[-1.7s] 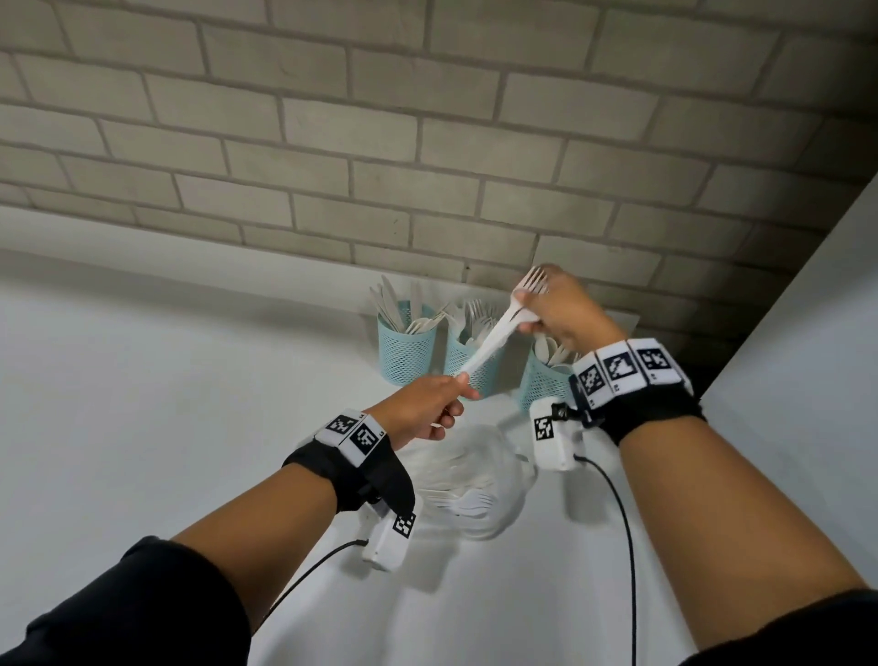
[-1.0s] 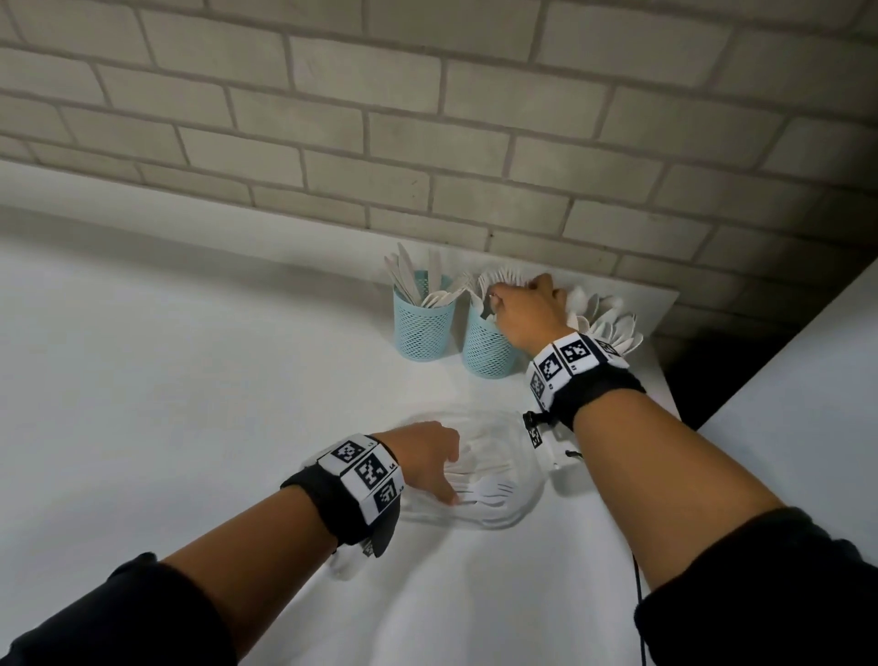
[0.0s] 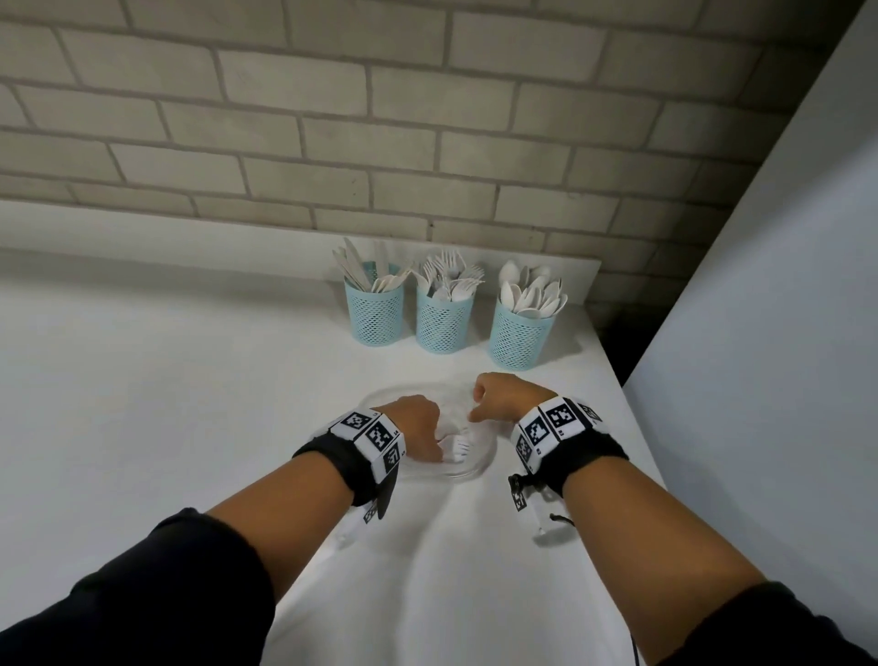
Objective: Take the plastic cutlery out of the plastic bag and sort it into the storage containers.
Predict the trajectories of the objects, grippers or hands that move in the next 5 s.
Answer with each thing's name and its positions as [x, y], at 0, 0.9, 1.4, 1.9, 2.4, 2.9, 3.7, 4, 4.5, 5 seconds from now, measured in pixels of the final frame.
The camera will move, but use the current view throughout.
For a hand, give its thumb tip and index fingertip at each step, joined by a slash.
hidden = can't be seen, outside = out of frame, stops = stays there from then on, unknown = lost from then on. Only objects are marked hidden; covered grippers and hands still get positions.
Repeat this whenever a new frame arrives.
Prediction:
white plastic fork: hidden [427, 412] [415, 343] [403, 333] [396, 333] [388, 330] [345, 296] [348, 285] [344, 284] [452, 244]
few white plastic knives: hidden hidden [414, 354] [432, 333] [430, 345] [408, 340] [396, 200] [386, 242] hidden hidden
left hand: [448, 449]/[428, 427] [431, 426]/[411, 424] [434, 343]/[437, 344] [415, 327]/[430, 319] [407, 314]/[425, 323] [393, 306]/[417, 311] [343, 270]/[358, 265] [346, 256]/[359, 251] [344, 261]/[362, 258] [432, 281]/[446, 286]
right hand: [471, 418]/[479, 400] [469, 419]/[475, 422] [455, 308]/[451, 322] [436, 290]/[429, 301] [425, 307]/[424, 310] [400, 305]/[397, 306] [407, 166]/[400, 167] [382, 223]/[383, 225] [366, 235]/[366, 222] [472, 201]/[458, 197]

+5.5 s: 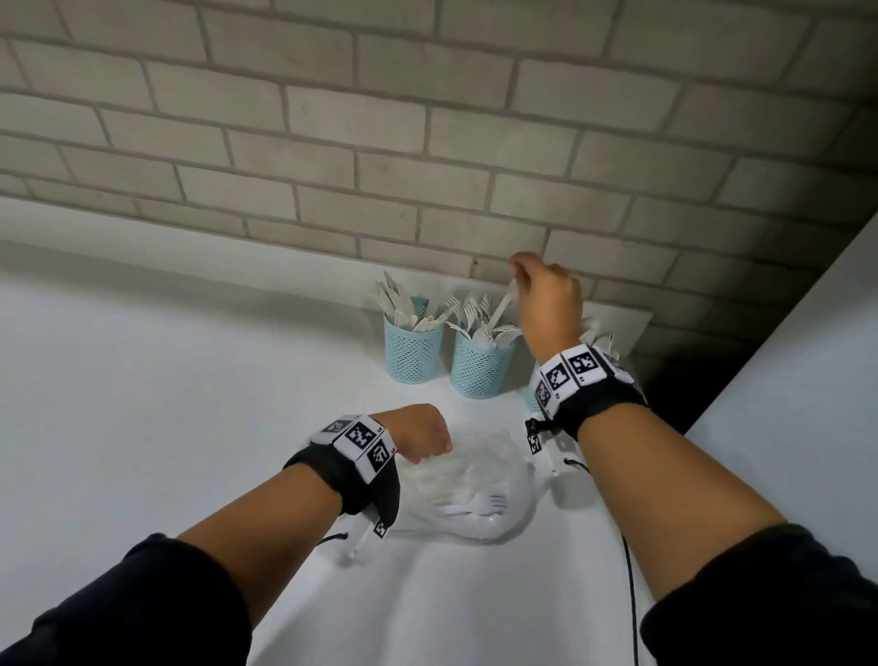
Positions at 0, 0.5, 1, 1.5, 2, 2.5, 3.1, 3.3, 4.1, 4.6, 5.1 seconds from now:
clear plastic bag: [464, 488] [464, 486] [461, 473] [465, 475] [471, 474] [475, 468] [473, 476] [472, 476] [471, 469] [465, 462] [465, 462]
white plastic fork: hidden hidden hidden hidden hidden [463, 464] [459, 460] [456, 456] [437, 430] [448, 381] [451, 387]
left hand: [447, 439]/[445, 451] [437, 452]/[441, 458] [431, 447]/[432, 436] [432, 457]/[429, 445] [468, 453]/[453, 449] [470, 473]/[452, 467] [463, 473]/[438, 475] [456, 463]/[446, 478] [445, 437]/[439, 450] [458, 374]/[467, 375] [454, 365]/[463, 365]
right hand: [516, 266]/[511, 266] [480, 334]/[470, 350] [500, 457]/[483, 431] [494, 455]/[482, 432] [505, 456]/[490, 431] [504, 457]/[492, 430] [508, 456]/[494, 430] [505, 458]/[493, 432] [515, 468]/[501, 455] [482, 373]/[479, 361] [475, 345]/[469, 352]

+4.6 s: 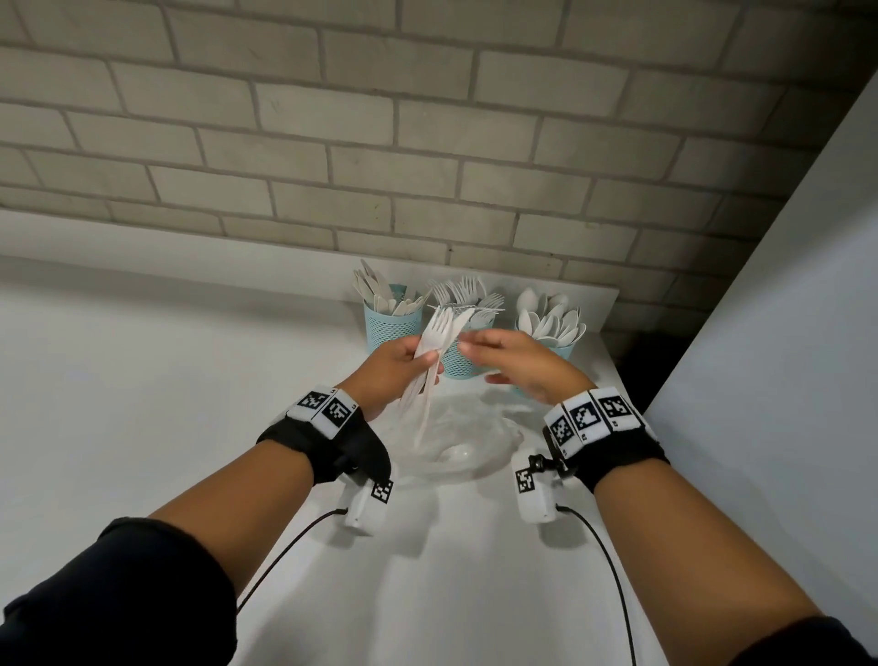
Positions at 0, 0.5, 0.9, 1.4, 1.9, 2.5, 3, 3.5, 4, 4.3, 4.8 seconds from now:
white plastic fork: [427, 357] [431, 364] [430, 364] [425, 356] [380, 326] [383, 323] [368, 313] [377, 319] [439, 283] [497, 252] hidden
few white plastic knives: [436, 368] [443, 365] [434, 373] [413, 373] [397, 348] [408, 330] [413, 260] hidden hidden hidden hidden
left hand: [436, 350]/[445, 350] [432, 342]/[441, 343] [430, 343]/[441, 340] [415, 334]/[422, 334] [386, 306]/[398, 304] [385, 299]/[398, 297] [370, 294]/[375, 289] [378, 305]/[384, 297] [430, 309]/[431, 303] [454, 385]/[460, 387] [440, 443]/[438, 439]
right hand: [458, 347]/[455, 337] [451, 323]/[446, 329] [436, 338]/[436, 336] [418, 329]/[413, 326] [393, 315]/[387, 311] [403, 295]/[397, 296] [422, 240]/[421, 241] [398, 269]/[403, 275] [448, 235]/[441, 236] [525, 207]/[513, 206] [469, 275]/[459, 263]

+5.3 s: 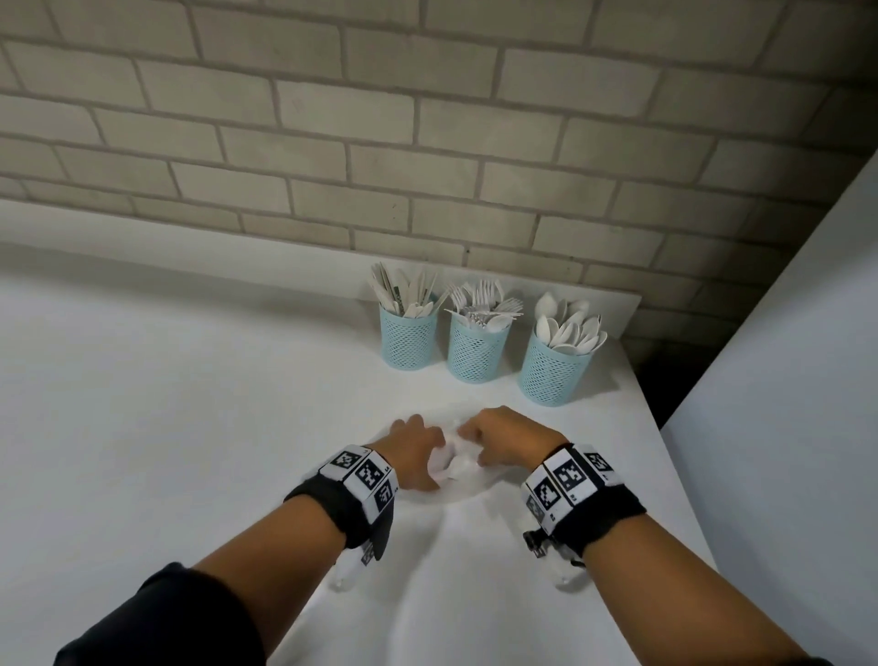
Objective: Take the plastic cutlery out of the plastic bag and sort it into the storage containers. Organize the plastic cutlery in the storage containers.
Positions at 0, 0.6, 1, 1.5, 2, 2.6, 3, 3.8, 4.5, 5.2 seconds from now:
teal mesh knife cup: [407, 338] [407, 338] [407, 338] [407, 338] [407, 338] [407, 338] [407, 338] [409, 336] [390, 357] [386, 361]
pair of white plastic spoons: [456, 464] [435, 452] [402, 386] [430, 356] [448, 376] [488, 361] [605, 272] hidden hidden hidden
bunch of white plastic knives: [406, 294] [406, 294] [406, 294] [406, 294] [406, 294] [406, 294] [406, 294] [406, 294] [406, 294] [364, 294]
bunch of white plastic spoons: [568, 327] [568, 327] [568, 327] [568, 327] [568, 327] [568, 327] [568, 327] [549, 313] [568, 326] [568, 326]
left hand: [445, 489]/[441, 442] [420, 462]/[418, 460] [413, 391]/[418, 397] [436, 367]/[442, 361] [453, 378]/[457, 381] [487, 366]/[493, 377] [446, 337]/[447, 339] [421, 341]/[360, 300] [410, 357]/[380, 317] [404, 346]/[388, 319]
right hand: [485, 454]/[460, 437] [492, 487]/[474, 440] [496, 487]/[474, 446] [447, 389]/[434, 393] [458, 348]/[469, 334] [477, 341]/[494, 322] [621, 237]/[648, 223] [533, 314]/[546, 297] [388, 357]/[422, 327] [346, 310]/[369, 282]

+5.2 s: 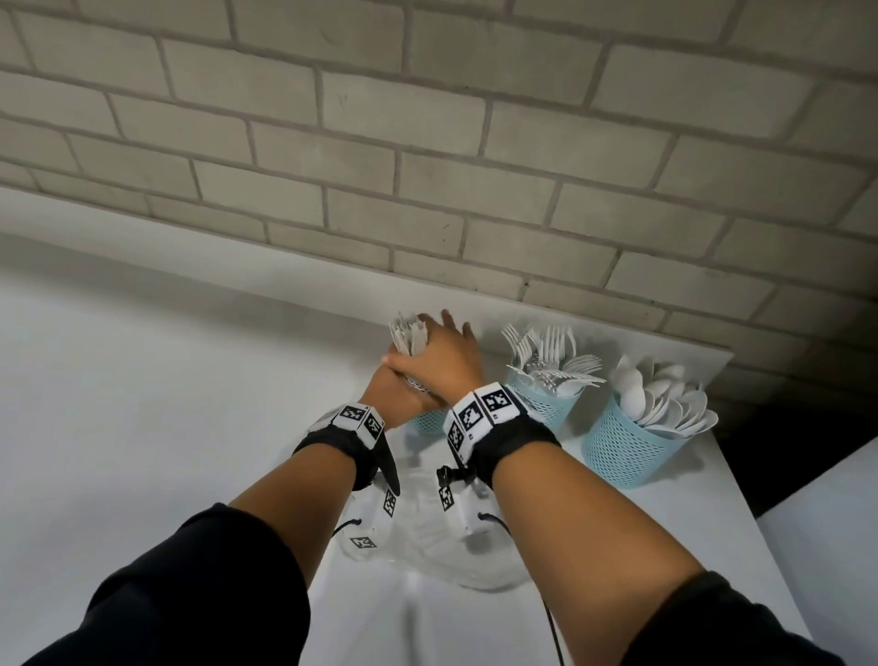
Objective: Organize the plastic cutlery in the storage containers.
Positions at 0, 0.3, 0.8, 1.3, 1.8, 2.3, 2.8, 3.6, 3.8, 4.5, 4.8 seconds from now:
teal mesh knife cup: [425, 415] [428, 399] [433, 387] [428, 392] [431, 387] [428, 392] [431, 391] [436, 382] stops
teal mesh fork cup: [545, 405] [545, 405] [545, 405] [545, 405] [545, 405] [545, 405] [545, 405] [529, 419] [533, 415] [524, 427] [532, 417]
bunch of white plastic knives: [410, 341] [422, 323] [453, 323] [422, 322] [438, 324] [413, 324] [424, 331] stops
bunch of white plastic forks: [551, 361] [551, 361] [551, 361] [551, 361] [551, 361] [551, 361] [551, 361] [545, 357] [541, 352] [536, 359] [533, 351]
left hand: [448, 398]/[428, 359] [453, 395]/[423, 351] [452, 397]/[425, 344] [456, 393]/[435, 344] [452, 395]/[424, 350] [454, 398]/[436, 351] [456, 394]/[424, 382] [557, 422]/[520, 383] [563, 412]/[514, 362] [531, 401]/[511, 366] [549, 422]/[533, 369]
right hand: [383, 355]/[412, 318] [407, 329]/[424, 309] [424, 303]/[457, 288] [382, 330]/[455, 278] [412, 312]/[438, 291] [388, 331]/[417, 310] [427, 303]/[462, 261] [525, 365]/[604, 336] [539, 343]/[603, 330] [504, 365]/[580, 309] [511, 349]/[581, 293]

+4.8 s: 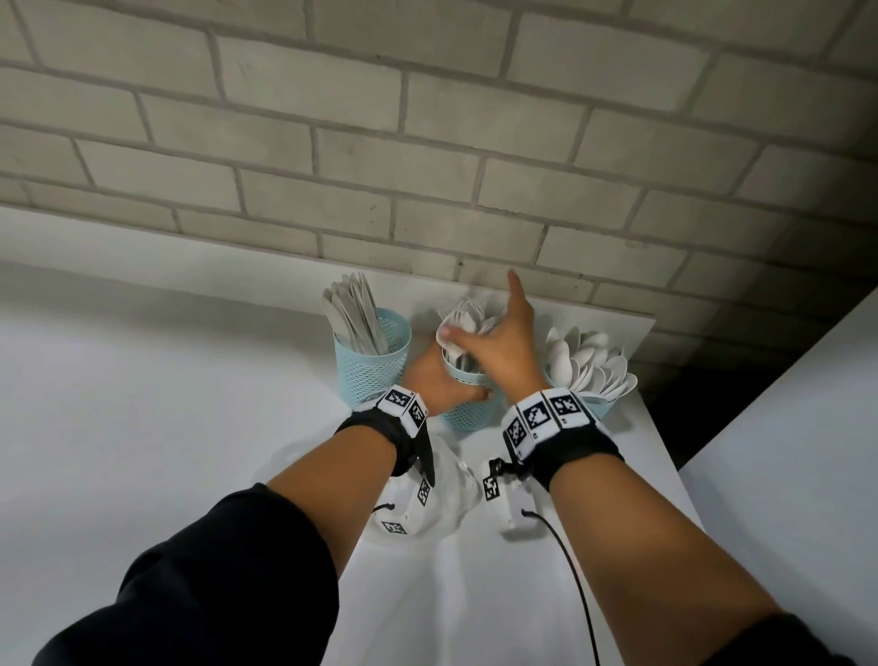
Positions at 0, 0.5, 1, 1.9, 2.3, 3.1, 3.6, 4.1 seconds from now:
teal mesh spoon cup: [593, 406] [593, 406] hidden hidden hidden [573, 413] [556, 411] [555, 409]
bunch of white plastic spoons: [589, 365] [589, 365] [589, 365] [589, 365] [589, 365] [578, 354] [545, 334] [548, 342]
left hand: [485, 399]/[470, 348] [492, 397]/[456, 338] [493, 396]/[452, 335] [488, 394]/[449, 335] [497, 394]/[444, 339] [597, 430]/[550, 360] [581, 403]/[537, 351] [578, 408]/[535, 362]
right hand: [442, 329]/[509, 270] [446, 321]/[493, 268] [446, 314]/[470, 277] [438, 326]/[444, 316] [440, 290]/[451, 270] [555, 365]/[608, 319] [520, 346]/[539, 313] [525, 352]/[532, 326]

